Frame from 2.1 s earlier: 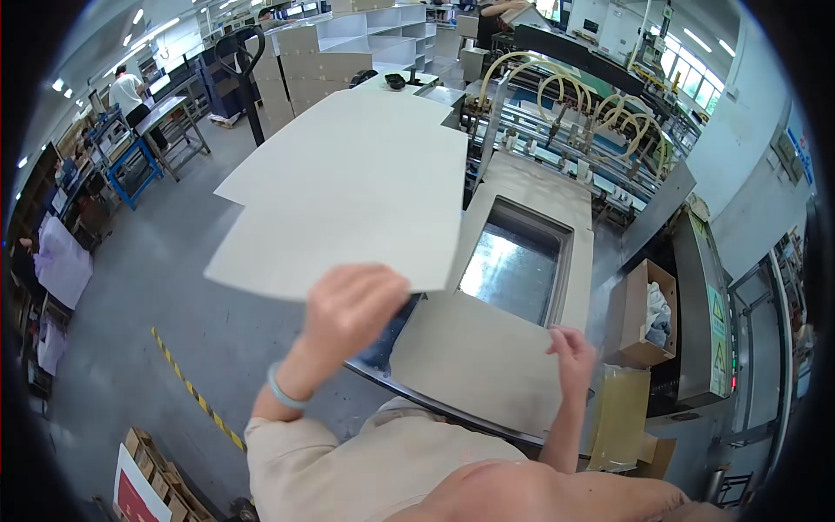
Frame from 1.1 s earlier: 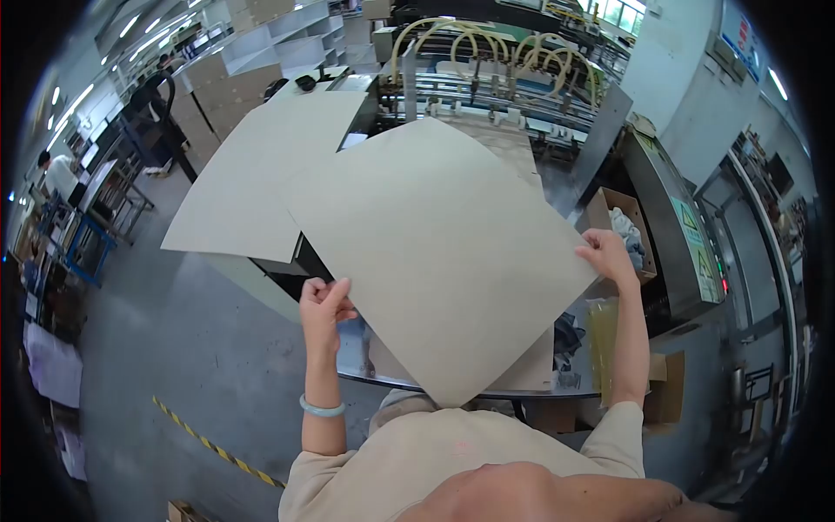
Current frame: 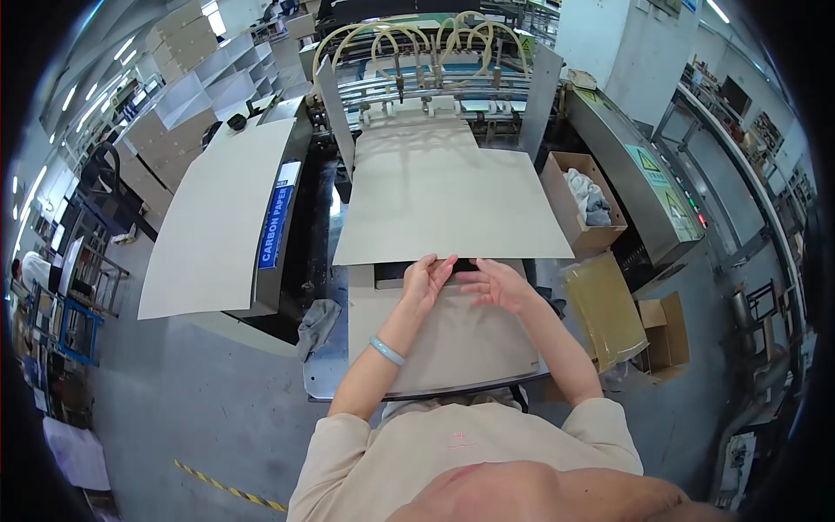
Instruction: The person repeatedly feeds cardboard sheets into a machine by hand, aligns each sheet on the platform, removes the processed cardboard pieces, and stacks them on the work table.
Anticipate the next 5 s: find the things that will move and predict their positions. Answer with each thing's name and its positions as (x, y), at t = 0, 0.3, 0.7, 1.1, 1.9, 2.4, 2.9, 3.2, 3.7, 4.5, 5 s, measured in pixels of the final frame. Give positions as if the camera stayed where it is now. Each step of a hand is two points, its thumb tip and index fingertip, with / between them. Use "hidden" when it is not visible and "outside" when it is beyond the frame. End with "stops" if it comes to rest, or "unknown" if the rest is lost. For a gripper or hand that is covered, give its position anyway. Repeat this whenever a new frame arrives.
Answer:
plain grey cardboard sheet: (446, 202) (452, 198) (449, 181) (447, 175) (445, 163) (442, 153) (434, 136) stops
left hand: (431, 256)/(437, 258) (433, 278)/(428, 270) (433, 291)/(422, 277) (434, 292)/(422, 280) (434, 291)/(423, 279) (433, 290)/(423, 278) (437, 292)/(431, 276) (516, 294)/(525, 282) (552, 298)/(549, 299) (519, 292)/(530, 266) outside/(150, 470)
right hand: (479, 266)/(467, 270) (482, 240)/(473, 244) (473, 220)/(466, 224) (467, 200)/(461, 204) (452, 180)/(448, 182) (450, 172)/(446, 172) (552, 280)/(551, 269) (570, 329)/(574, 317) (555, 317)/(559, 309) (557, 308)/(563, 294) (531, 307)/(538, 290)

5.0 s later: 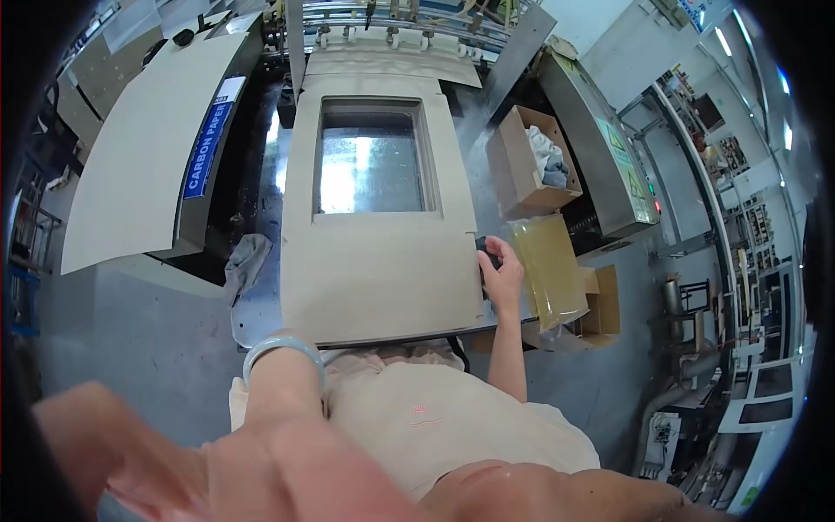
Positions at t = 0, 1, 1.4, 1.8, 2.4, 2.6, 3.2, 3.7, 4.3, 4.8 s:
cardboard sheet with window cutout: (378, 224) (378, 224) (378, 224) (379, 223) (383, 219) (387, 210) (378, 213) (378, 206) (377, 203) (375, 187)
right hand: (481, 257)/(489, 241) (492, 268)/(499, 258) (494, 269)/(500, 259) (475, 264)/(486, 252) (483, 264)/(482, 251) (492, 249)/(482, 240) (475, 258)/(476, 246) (472, 254)/(477, 238) (468, 254)/(476, 228) (469, 245)/(477, 228)

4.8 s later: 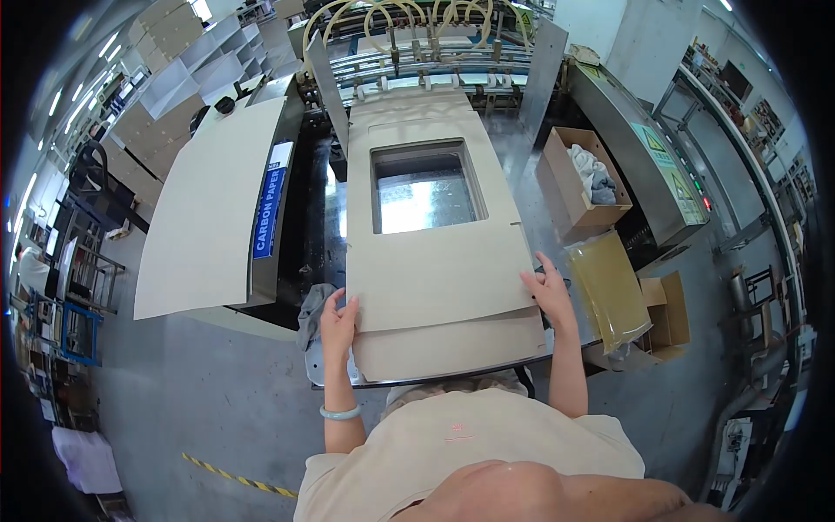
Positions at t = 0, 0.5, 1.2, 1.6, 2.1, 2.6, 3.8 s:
cardboard sheet with window cutout: (431, 232) (430, 215) (428, 187) (432, 182) (435, 172) (431, 152) (418, 139)
left hand: (354, 301)/(344, 294) (352, 297)/(336, 291) (357, 299)/(333, 293) (368, 296)/(349, 282) (547, 292)/(563, 280) (546, 283)/(551, 279) (224, 320)/(218, 288)
right hand: (525, 277)/(532, 259) (505, 242)/(489, 240) (470, 187)/(446, 172) (447, 190)/(429, 171) (445, 190)/(428, 187) (442, 183)/(424, 178) (419, 193)/(408, 187)

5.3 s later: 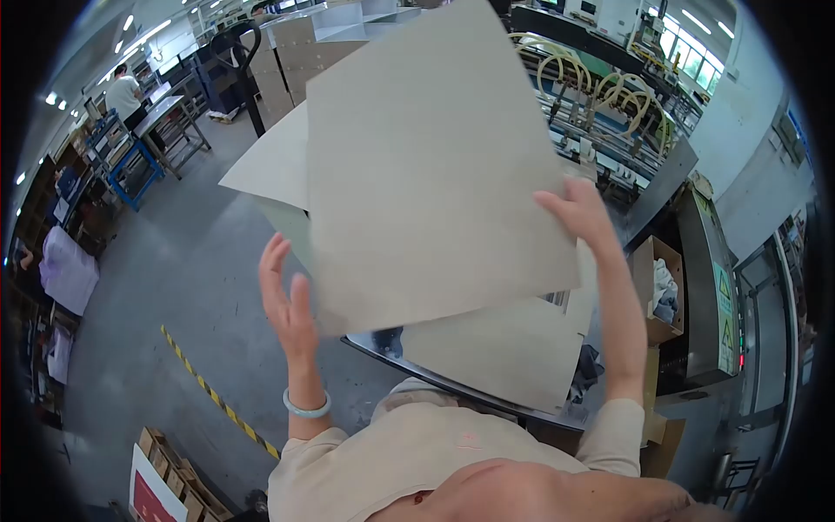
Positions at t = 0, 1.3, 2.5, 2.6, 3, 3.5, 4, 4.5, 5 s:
plain grey cardboard sheet: (431, 183) (524, 300) (517, 306) (516, 307) (518, 307) (529, 305) (567, 231) (566, 222) (564, 220)
left hand: (318, 275)/(294, 247) (479, 357)/(479, 368) (423, 278)/(420, 267) (423, 271)/(416, 257) (405, 285)/(398, 276) (412, 280)/(411, 272) (447, 227)/(445, 220) (469, 218)/(461, 207) (490, 298)/(486, 272)
right hand: (542, 204)/(546, 197) (623, 274)/(629, 258) unknown

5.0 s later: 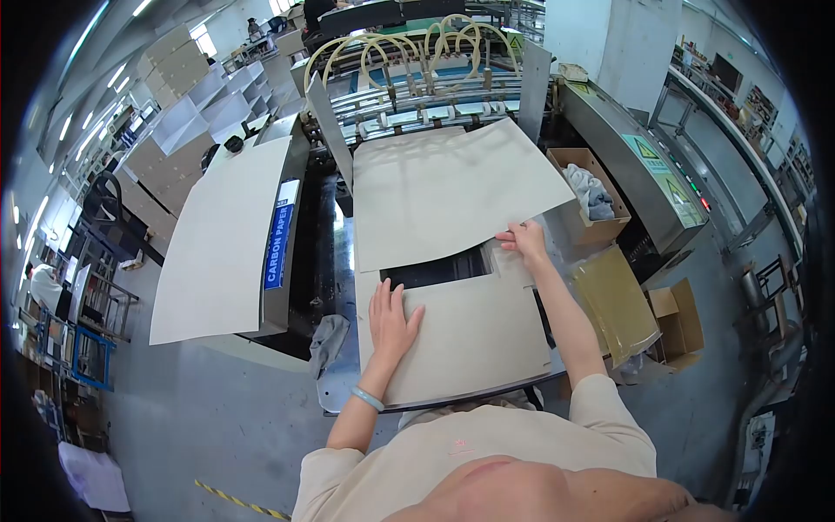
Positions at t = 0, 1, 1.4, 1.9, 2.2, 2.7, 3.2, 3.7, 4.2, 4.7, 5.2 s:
plain grey cardboard sheet: (450, 193) (443, 172) (439, 164) (447, 147) stops
left hand: (419, 308)/(402, 288) (420, 307)/(403, 291) (420, 307)/(403, 291) (419, 308)/(402, 289) (437, 297)/(419, 264) (474, 514)/(380, 413) (441, 454)/(438, 302) (573, 400)/(555, 263) (558, 284)/(561, 273) (557, 281)/(552, 284) (540, 286)/(549, 267)
right hand: (508, 223)/(505, 226) (489, 198)/(491, 197) (482, 194)/(485, 189) (482, 235)/(484, 223) (485, 239)/(482, 226) (486, 238)/(483, 231) (485, 238)/(482, 232) (486, 238)/(483, 231) (570, 287)/(572, 273) (556, 300)/(561, 292) (558, 301)/(562, 290)

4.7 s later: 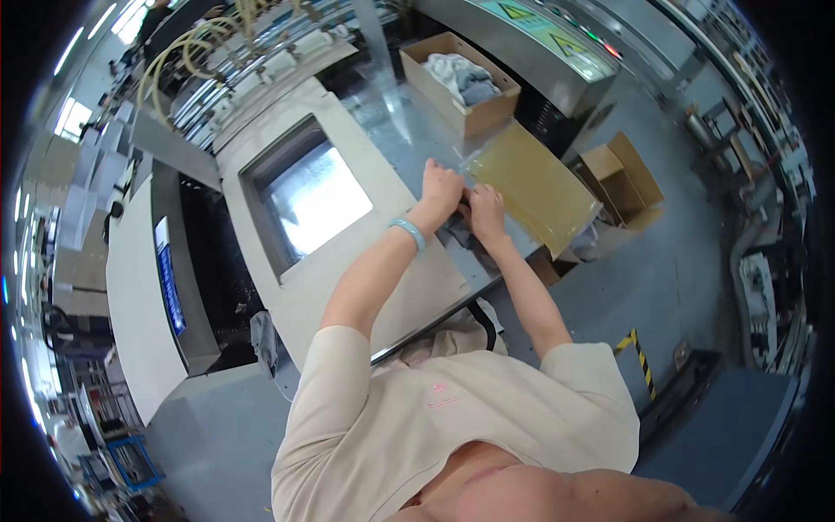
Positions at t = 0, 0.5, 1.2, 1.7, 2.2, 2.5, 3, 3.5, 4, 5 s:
cardboard sheet with window cutout: (337, 248) (337, 248) (337, 248) (338, 246) (333, 246) (319, 221) (325, 235) (328, 244) (325, 238) (305, 215)
left hand: (454, 185)/(450, 190) (418, 206)/(419, 183) (297, 322)/(271, 312) unknown
right hand: (459, 206)/(461, 195) (462, 205)/(462, 193) (420, 203)/(426, 182) (402, 216)/(413, 190) (393, 215)/(392, 195) (394, 205)/(385, 195) (395, 208)/(397, 192) (403, 222)/(403, 188) (398, 212)/(404, 180) (379, 185)/(387, 159)

